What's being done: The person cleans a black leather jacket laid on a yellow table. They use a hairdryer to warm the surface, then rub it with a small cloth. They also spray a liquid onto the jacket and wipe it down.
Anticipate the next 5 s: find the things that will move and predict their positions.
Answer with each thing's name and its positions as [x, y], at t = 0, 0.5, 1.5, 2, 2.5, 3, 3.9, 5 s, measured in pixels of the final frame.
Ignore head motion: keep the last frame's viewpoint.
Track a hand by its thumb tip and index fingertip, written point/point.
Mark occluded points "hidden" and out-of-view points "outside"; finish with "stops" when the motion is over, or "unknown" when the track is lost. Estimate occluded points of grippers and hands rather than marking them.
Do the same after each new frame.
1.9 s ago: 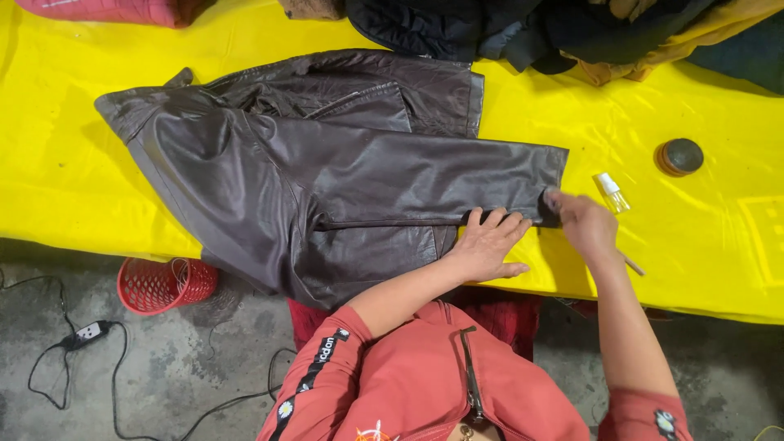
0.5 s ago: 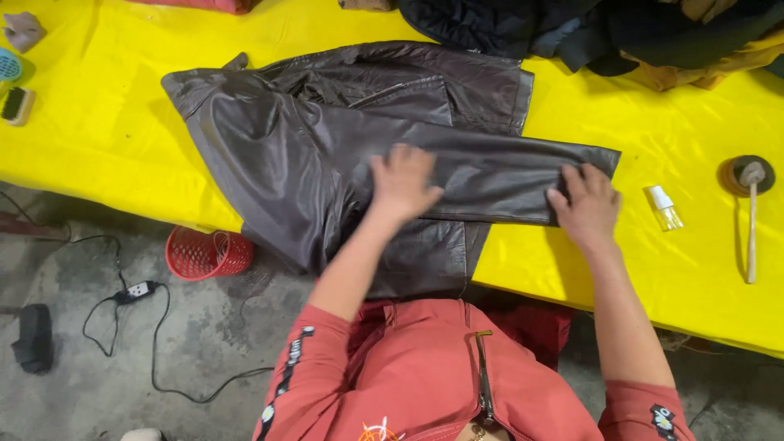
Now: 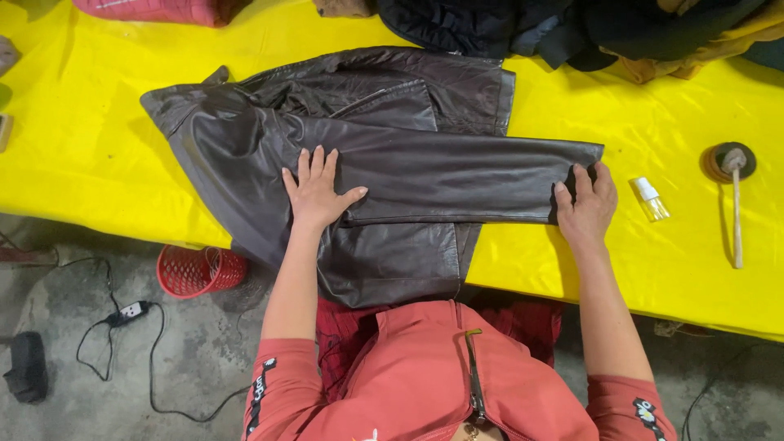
small clear spray bottle: [650, 198] [640, 187] [582, 141] [486, 157] [556, 127] [529, 148] [601, 136] [600, 147]
left hand: [366, 188]/[334, 153] [355, 178]/[332, 151] [356, 183]/[334, 154] [360, 183]/[334, 154] [362, 186]/[334, 153] [363, 187]/[333, 153] [406, 181]/[385, 137] [407, 178]/[385, 138]
right hand: [562, 184]/[577, 165] [634, 192]/[647, 174] [579, 145]/[576, 122] [476, 166]/[485, 137] [543, 132]/[552, 119] [516, 159]/[518, 127] [587, 131]/[602, 113] [584, 149]/[606, 125]

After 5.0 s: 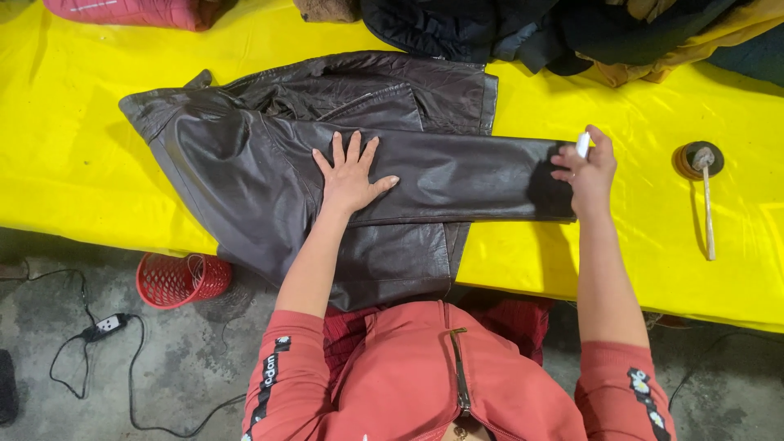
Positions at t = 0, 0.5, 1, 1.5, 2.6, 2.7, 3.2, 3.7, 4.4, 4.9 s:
small clear spray bottle: [582, 148] [594, 139] [574, 127] [555, 113] [571, 135] [571, 136] [497, 139] [569, 135] [562, 129] [542, 134]
left hand: [397, 180]/[374, 141] [358, 146]/[346, 120] [337, 135]/[325, 128] [404, 166]/[400, 131] [416, 193]/[394, 128] [416, 192]/[394, 127] [419, 187]/[395, 127] [418, 188]/[394, 128] [472, 201]/[460, 156] [475, 198]/[459, 154]
right hand: [566, 150]/[586, 128] [573, 140]/[590, 129] [561, 135]/[575, 128] [540, 113]/[549, 112] [574, 114]/[567, 114] [575, 114]/[568, 113] [483, 144]/[485, 129] [560, 116]/[564, 108] [546, 124]/[554, 116] [528, 138]/[542, 111]

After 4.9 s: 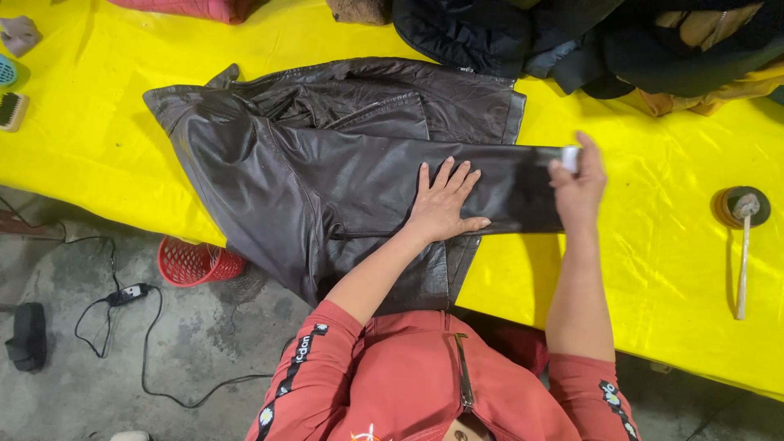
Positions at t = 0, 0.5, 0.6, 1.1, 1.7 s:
small clear spray bottle: [570, 160] [590, 164] [590, 164] [584, 162] [585, 160]
left hand: [488, 220]/[478, 172] [415, 208]/[397, 162] [392, 205]/[367, 161] [358, 151]/[341, 126] [321, 134]/[293, 128]
right hand: [554, 163]/[573, 136] [578, 160]/[589, 150] [579, 160]/[590, 150] [571, 155]/[581, 146] [572, 153]/[581, 149]

